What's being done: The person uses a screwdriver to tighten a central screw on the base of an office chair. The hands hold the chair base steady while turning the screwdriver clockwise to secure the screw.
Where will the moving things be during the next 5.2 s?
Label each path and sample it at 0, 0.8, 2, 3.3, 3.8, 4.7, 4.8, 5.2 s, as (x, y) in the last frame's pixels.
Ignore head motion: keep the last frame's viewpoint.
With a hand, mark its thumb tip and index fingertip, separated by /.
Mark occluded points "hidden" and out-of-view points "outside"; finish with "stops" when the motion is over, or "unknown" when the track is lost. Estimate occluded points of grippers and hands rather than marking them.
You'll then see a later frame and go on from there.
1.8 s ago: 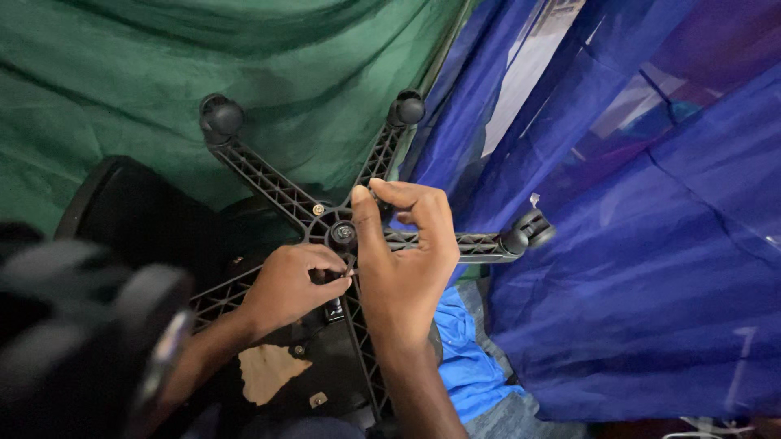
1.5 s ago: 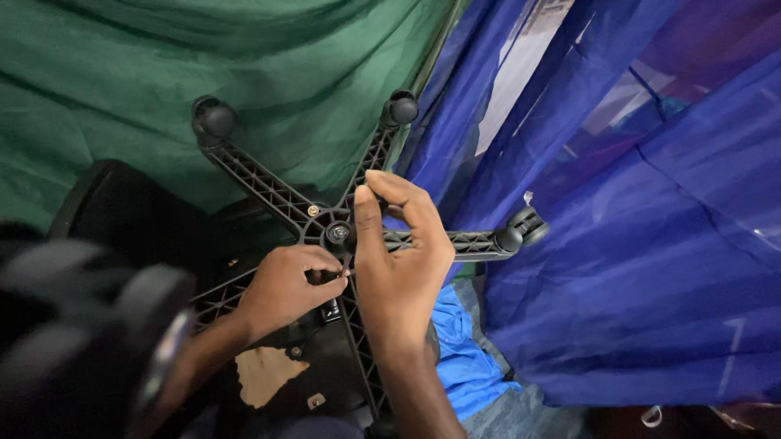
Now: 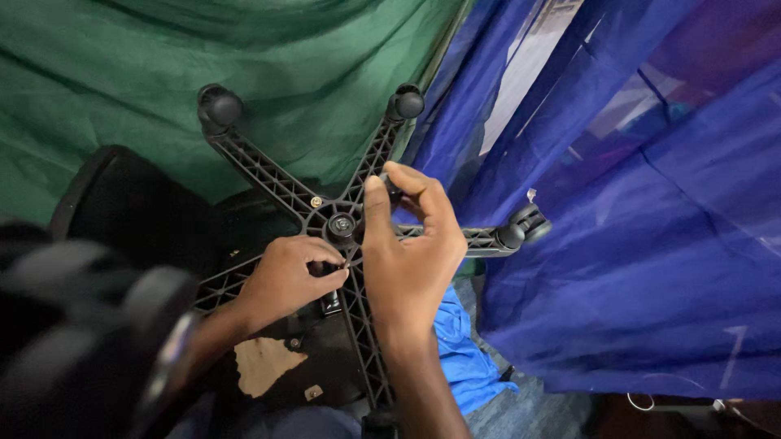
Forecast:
dark-handled screwdriver: (389, 204) (388, 200) (374, 200) (391, 198) (392, 203) (381, 209) (374, 206) (374, 202)
right hand: (376, 182)/(390, 174) (374, 178)/(389, 170) (355, 178)/(373, 175) (377, 173)/(387, 171) (381, 190)/(386, 180) (361, 178)/(376, 181) (349, 178)/(369, 181) (348, 176)/(370, 179)

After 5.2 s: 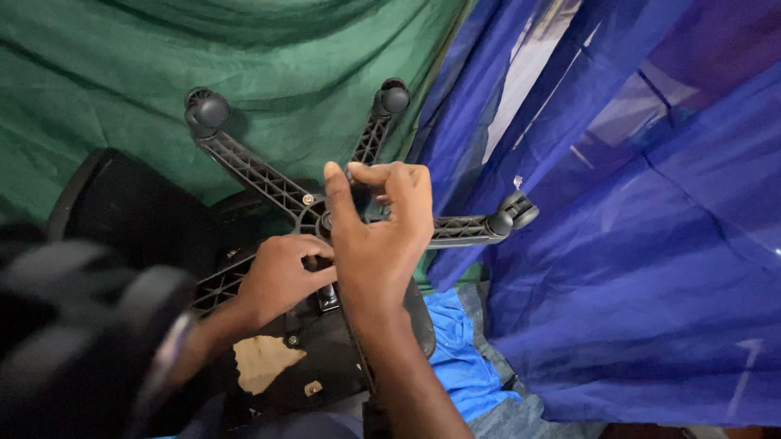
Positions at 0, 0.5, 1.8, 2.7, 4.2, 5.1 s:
dark-handled screwdriver: (361, 199) (342, 187) (366, 188) (363, 193) (363, 192) (354, 198)
right hand: (335, 173)/(357, 176) (314, 166)/(330, 161) (351, 181)/(355, 170) (339, 170)/(353, 167) (346, 181)/(353, 177) (338, 185)/(348, 178)

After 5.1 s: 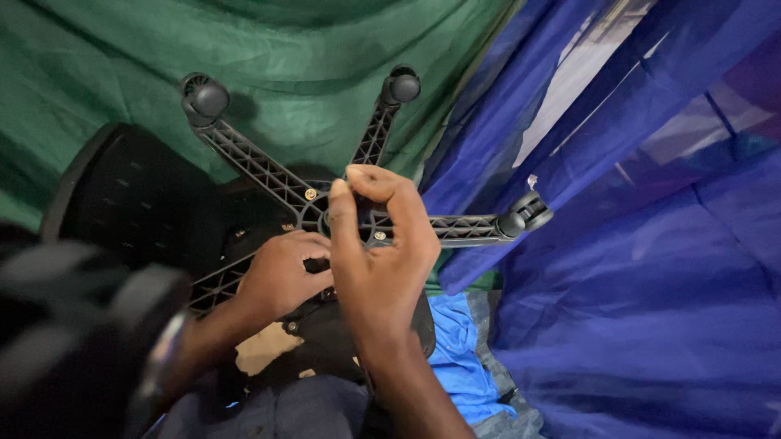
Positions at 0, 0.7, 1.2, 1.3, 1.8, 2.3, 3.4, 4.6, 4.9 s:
left hand: (339, 275)/(337, 261) (342, 274)/(338, 258) (342, 270)/(340, 256) (341, 272)/(337, 258) (342, 275)/(338, 259) (342, 272)/(337, 261) (340, 280)/(334, 261) (335, 270)/(335, 247) (335, 268)/(333, 244)
right hand: (343, 192)/(356, 186) (344, 176)/(361, 179) (343, 180)/(356, 173) (335, 174)/(355, 180) (329, 172)/(350, 175) (335, 183)/(345, 176) (322, 179)/(342, 174) (314, 178)/(332, 170) (328, 174)/(343, 167)

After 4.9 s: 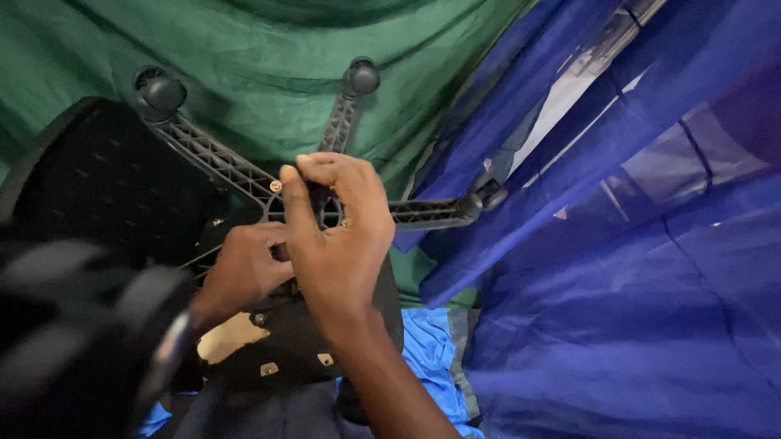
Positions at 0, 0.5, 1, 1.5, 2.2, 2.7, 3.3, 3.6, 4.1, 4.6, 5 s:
black office chair with wheeled star base: (295, 212) (288, 207) (283, 199) (294, 199) (276, 197) (261, 215) (249, 184) (253, 194) (238, 190) (273, 188) (275, 192)
dark-handled screwdriver: (317, 199) (316, 196) (313, 192) (341, 182) (320, 190) (267, 207) (267, 171) (256, 184) (273, 184) (345, 175) (352, 167)
left hand: (307, 264)/(309, 239) (304, 260)/(301, 243) (305, 232)/(305, 224) (312, 247)/(309, 233) (294, 236)/(292, 221) (298, 234)/(296, 220) (308, 234)/(308, 222) (313, 235)/(311, 222) (311, 232)/(308, 222) (304, 236)/(300, 224) (300, 241)/(291, 229)
right hand: (288, 168)/(305, 163) (288, 175)/(308, 165) (284, 161)/(304, 164) (316, 159)/(329, 148) (289, 175)/(302, 152) (232, 197)/(241, 175) (237, 166)/(253, 150) (224, 183)/(240, 163) (236, 167)/(249, 151) (314, 153)/(337, 145) (322, 147)/(339, 128)

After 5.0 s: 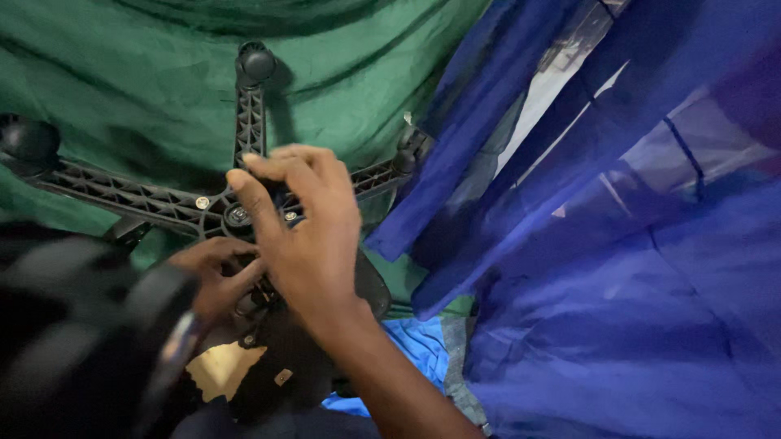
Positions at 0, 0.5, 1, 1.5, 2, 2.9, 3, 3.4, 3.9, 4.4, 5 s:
dark-handled screwdriver: (273, 195) (277, 190) (256, 199) (247, 200) (266, 195) (254, 205) (253, 200) (269, 193) (248, 199) (251, 199) (267, 191)
left hand: (265, 265)/(258, 253) (258, 260)/(253, 248) (263, 269)/(260, 251) (265, 268)/(266, 252) (266, 268)/(259, 252) (248, 275)/(252, 259) (249, 276)/(253, 258) (264, 267)/(258, 252) (261, 262)/(256, 245) stops
right hand: (237, 178)/(253, 157) (255, 180)/(260, 159) (214, 189)/(235, 171) (205, 181)/(227, 166) (232, 179)/(243, 164) (215, 197)/(235, 180) (214, 196)/(237, 174) (231, 170)/(251, 159) (219, 189)/(224, 171) (218, 178)/(230, 164) (234, 175)/(251, 166)

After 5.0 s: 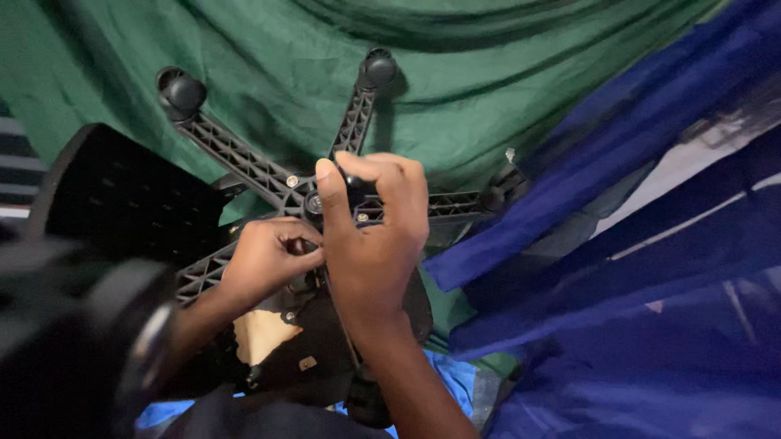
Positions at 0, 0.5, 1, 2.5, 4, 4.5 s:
black office chair with wheeled star base: (316, 205) (321, 213) (332, 215) (329, 210) stops
dark-handled screwdriver: (354, 194) (344, 193) (338, 186) (331, 201) (308, 187) (306, 192)
left hand: (325, 254)/(321, 245) (324, 257)/(326, 240) (328, 265)/(329, 253) (320, 266)/(327, 249) (323, 264)/(324, 251) (317, 271)/(324, 253)
right hand: (328, 170)/(346, 166) (323, 170)/(338, 164) (325, 173)/(340, 155) (335, 162)/(351, 165) (294, 169)/(308, 162) (283, 160)/(304, 162)

